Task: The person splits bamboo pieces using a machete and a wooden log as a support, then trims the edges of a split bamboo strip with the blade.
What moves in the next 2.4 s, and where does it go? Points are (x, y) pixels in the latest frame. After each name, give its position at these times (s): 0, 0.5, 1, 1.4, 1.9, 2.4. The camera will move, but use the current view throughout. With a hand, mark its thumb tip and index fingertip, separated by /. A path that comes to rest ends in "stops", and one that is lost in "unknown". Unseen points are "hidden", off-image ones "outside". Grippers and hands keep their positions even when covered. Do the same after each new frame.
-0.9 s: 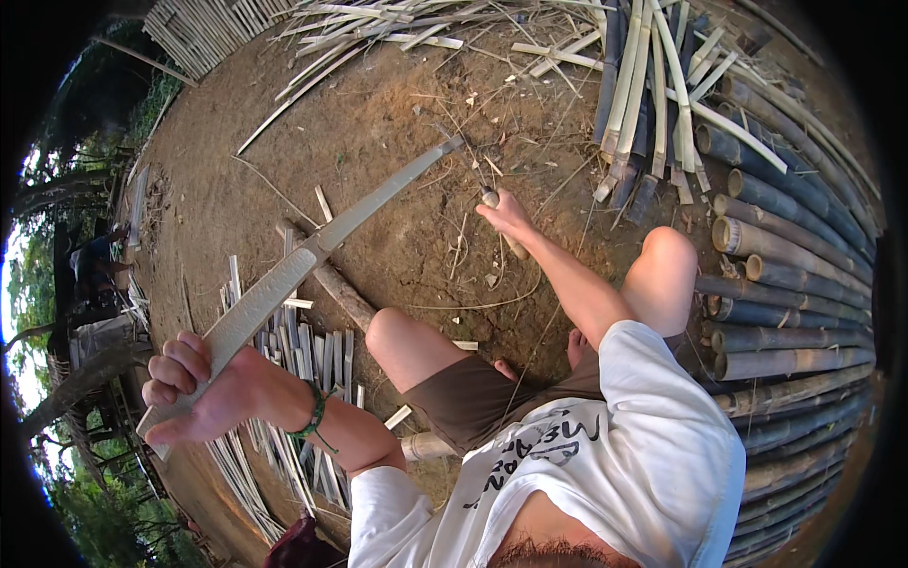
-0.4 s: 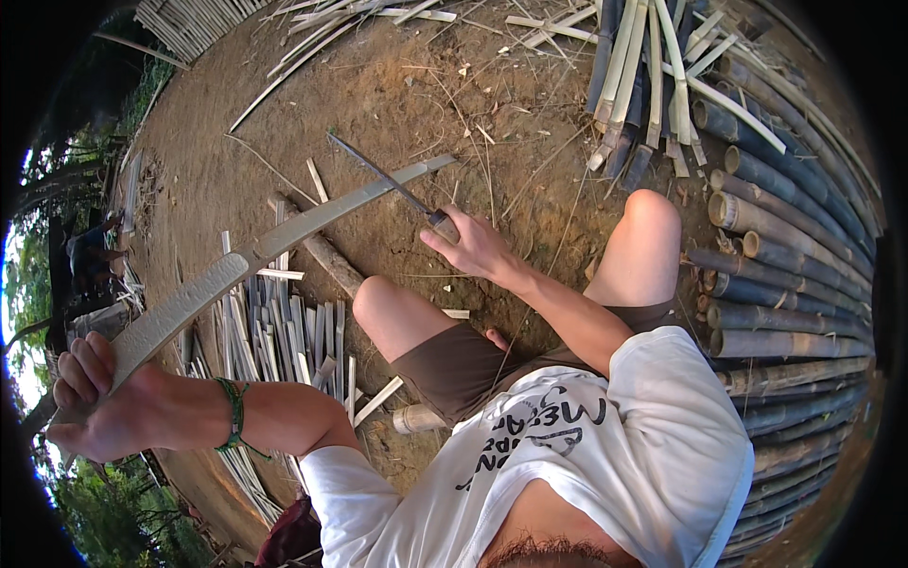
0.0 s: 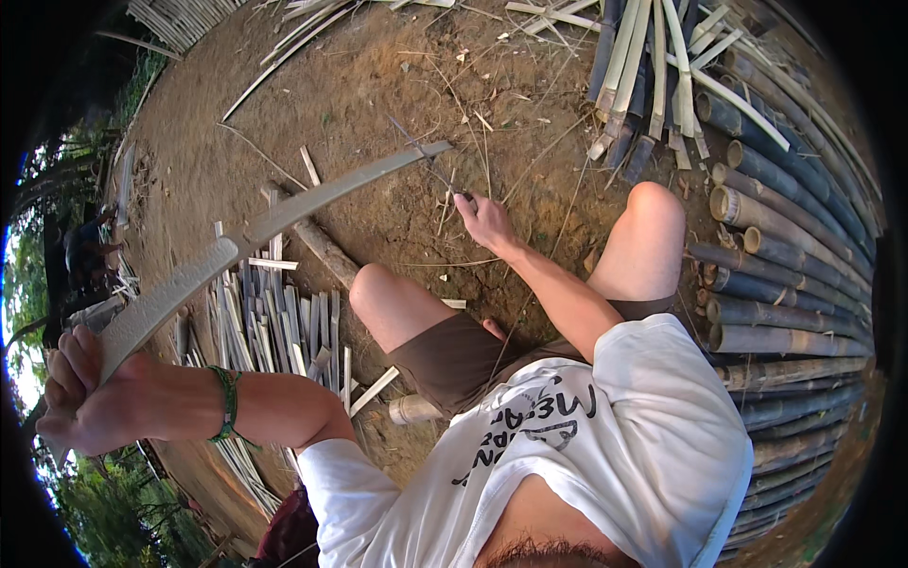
long split bamboo strip: (241, 244) (240, 250) (245, 268) (244, 260) (233, 234) (197, 210)
machete with wooden handle: (441, 177) (446, 168) (398, 194) (446, 172) (450, 178) (447, 169)
left hand: (47, 437)/(66, 392) (46, 436)/(72, 413) (68, 466)/(86, 441) (64, 455)/(83, 432) unknown
right hand: (446, 201)/(459, 213) (459, 191)/(471, 207) (439, 204)/(454, 212) (465, 193)/(481, 206) (456, 196)/(468, 210) (450, 185)/(460, 215)

